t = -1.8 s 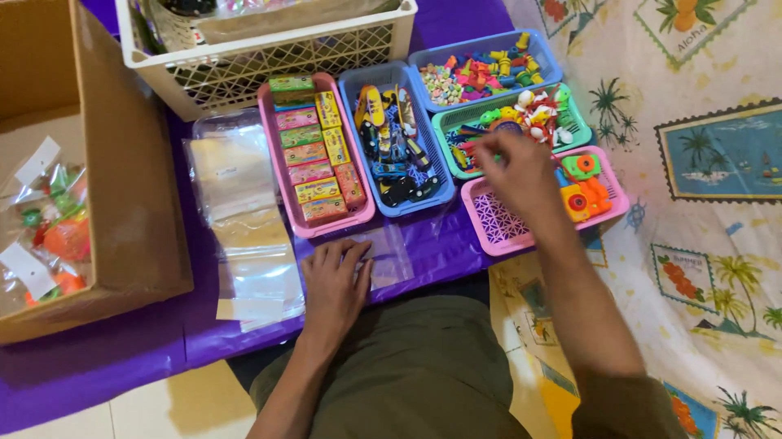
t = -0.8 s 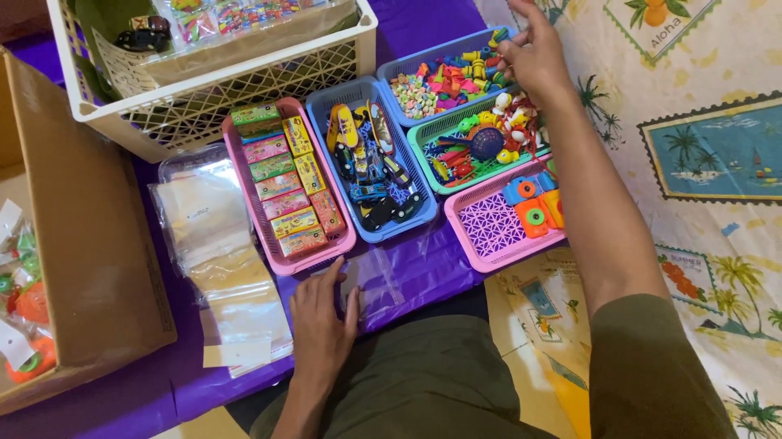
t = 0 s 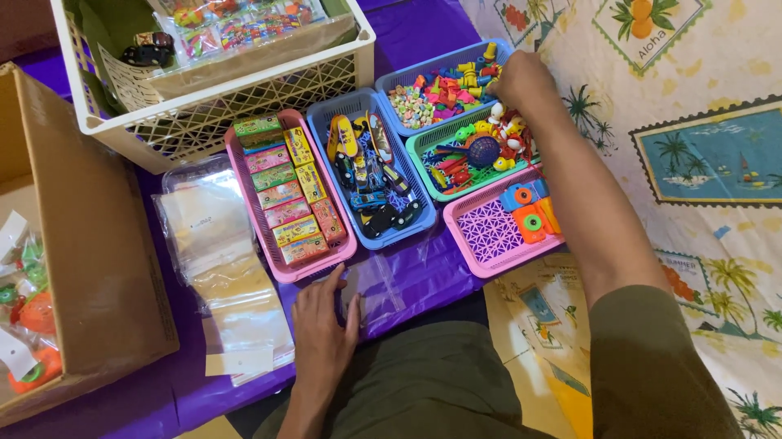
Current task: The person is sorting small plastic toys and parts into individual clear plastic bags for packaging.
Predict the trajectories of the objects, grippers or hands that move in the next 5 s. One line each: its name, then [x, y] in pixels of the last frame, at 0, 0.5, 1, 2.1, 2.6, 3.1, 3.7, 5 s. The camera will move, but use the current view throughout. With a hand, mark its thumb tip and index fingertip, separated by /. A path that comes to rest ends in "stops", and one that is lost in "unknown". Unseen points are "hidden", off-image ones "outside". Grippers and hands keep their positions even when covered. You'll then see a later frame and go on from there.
green toy stamp with yellow cap: hidden hidden [337, 308] [320, 316] [336, 326] [346, 332] [348, 337] [341, 338]
blue toy stamp with green cap: hidden hidden [376, 295] [342, 305] [340, 308] stops
left hand: [357, 300]/[341, 266] [351, 300]/[345, 277] [353, 317]/[339, 287] [323, 324]/[314, 292] [335, 328]/[312, 290] [345, 332]/[345, 316] [343, 338]/[344, 325] [342, 342]/[334, 330]
right hand: [486, 93]/[507, 94] [466, 92]/[472, 106] [362, 306]/[353, 287] [339, 314]/[328, 293] [330, 337]/[330, 312] [337, 339]/[337, 317] [334, 347]/[332, 326] [341, 346]/[334, 319]

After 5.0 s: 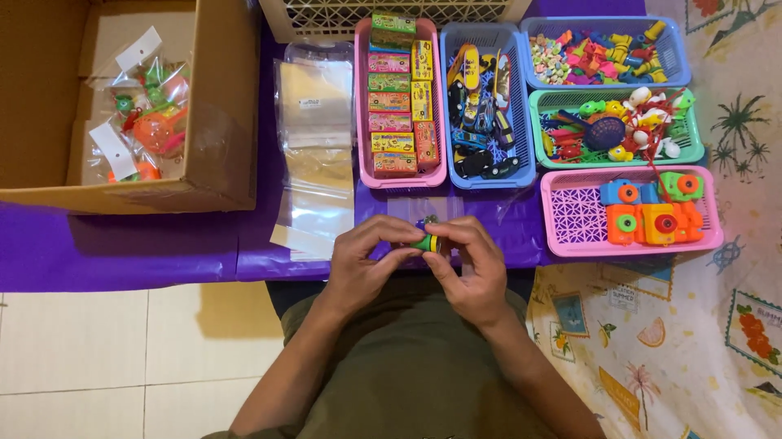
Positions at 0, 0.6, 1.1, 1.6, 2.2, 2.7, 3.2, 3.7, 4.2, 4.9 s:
green toy stamp with yellow cap: [426, 244] [426, 252] [418, 263] [424, 255] [426, 253] [422, 244] stops
left hand: [423, 250]/[420, 236] [419, 252]/[412, 243] [421, 260]/[420, 258] [420, 248]/[418, 249] [420, 249]/[420, 246] [423, 253]/[419, 236] [424, 251]/[418, 231] stops
right hand: [426, 250]/[429, 223] [418, 260]/[423, 234] [421, 260]/[412, 254] [417, 259]/[424, 246] [438, 244]/[433, 243] [429, 252]/[432, 231] [430, 247]/[431, 225] [435, 247]/[425, 226] stops

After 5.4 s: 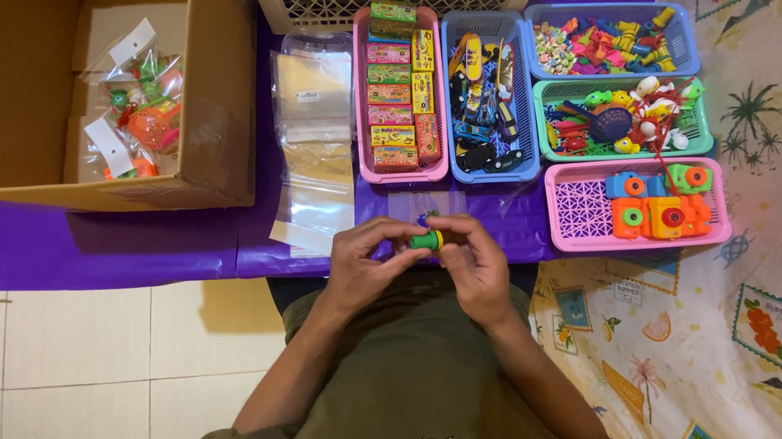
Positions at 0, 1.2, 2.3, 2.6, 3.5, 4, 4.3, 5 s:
green toy stamp with yellow cap: [426, 240] [421, 252] [417, 259] [415, 262] [412, 259] [400, 247] [397, 249] [405, 252]
left hand: [428, 249]/[424, 229] [422, 254]/[422, 246] [419, 264]/[421, 244] [416, 263]/[421, 245] [409, 252]/[425, 241] [387, 228]/[409, 237] [387, 226]/[413, 238] [395, 226]/[418, 239]
right hand: [447, 242]/[433, 220] [429, 258]/[425, 244] [457, 255]/[442, 233] [461, 256]/[445, 240] [448, 265]/[444, 243] [436, 267]/[438, 243] [436, 260]/[437, 236] [433, 261]/[435, 238]

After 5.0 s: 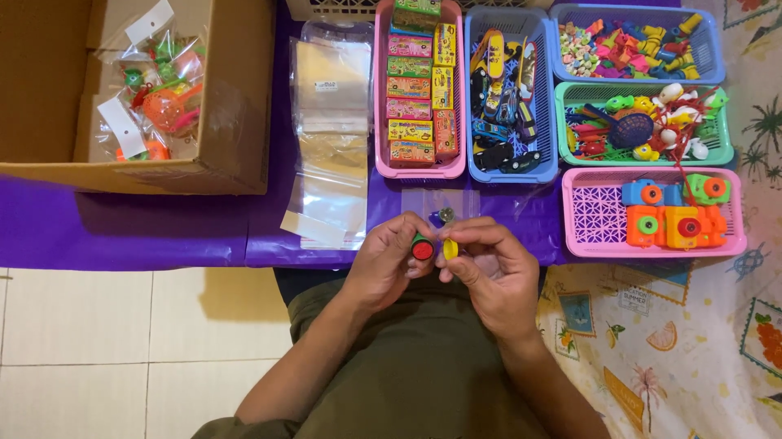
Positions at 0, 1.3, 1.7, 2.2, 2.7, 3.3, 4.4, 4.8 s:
green toy stamp with yellow cap: [422, 249] [437, 244] [426, 228] [391, 210] stops
blue toy stamp with green cap: [444, 216] [444, 216] [444, 216] [445, 215] [444, 212] [442, 240] [434, 251] [435, 243]
left hand: [412, 221]/[432, 236] [438, 247]/[438, 230] [426, 234]/[424, 215] [396, 217]/[390, 204] [420, 220]/[409, 189] [434, 241]/[444, 231] [431, 249]/[433, 245] [432, 252]/[431, 236]
right hand: [450, 259]/[454, 236] [440, 252]/[452, 234] [428, 238]/[438, 217] [442, 225]/[448, 203] [442, 219]/[448, 194] [434, 246]/[449, 216] [444, 242]/[443, 238] [431, 253]/[440, 233]

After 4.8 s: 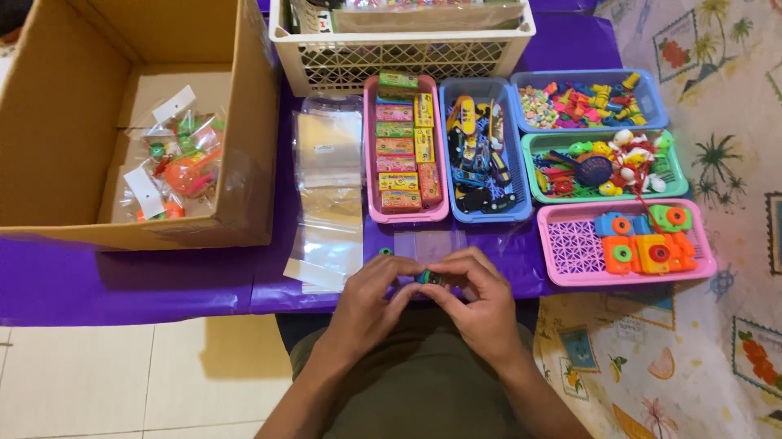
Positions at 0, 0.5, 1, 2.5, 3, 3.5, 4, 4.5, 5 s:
blue toy stamp with green cap: [425, 277] [423, 276] [418, 270] [415, 288] [410, 286] [410, 286] [413, 286] [413, 286] [422, 284]
left hand: [423, 286]/[421, 271] [423, 282]/[428, 265] [421, 278]/[422, 259] [412, 289]/[418, 276] [397, 271]/[424, 273] [399, 269]/[422, 271] [402, 270]/[423, 273] [403, 270]/[423, 274] [411, 277]/[425, 272]
right hand: [422, 286]/[428, 268] [432, 282]/[433, 263] [427, 276]/[431, 257] [455, 287]/[442, 270] [444, 301]/[437, 281] [445, 301]/[435, 282] [448, 295]/[437, 279] [449, 293]/[436, 277] [447, 296]/[441, 273]

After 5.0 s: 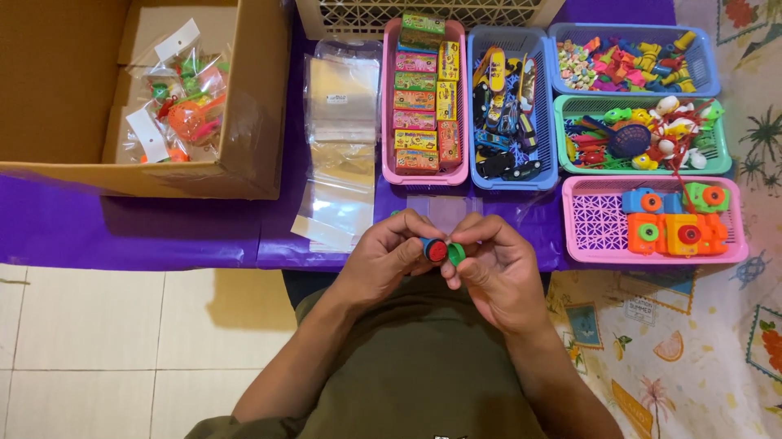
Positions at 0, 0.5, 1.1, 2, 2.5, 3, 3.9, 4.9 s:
blue toy stamp with green cap: [435, 250] [438, 245] [440, 235] [438, 242] [440, 236] stops
left hand: [424, 241]/[439, 238] [428, 241]/[438, 232] [440, 236]/[443, 220] [437, 244]/[436, 227] [439, 240]/[434, 219] stops
right hand: [461, 264]/[456, 240] [454, 256]/[456, 231] [448, 244]/[456, 221] [442, 249]/[451, 230] [445, 243]/[453, 224] stops

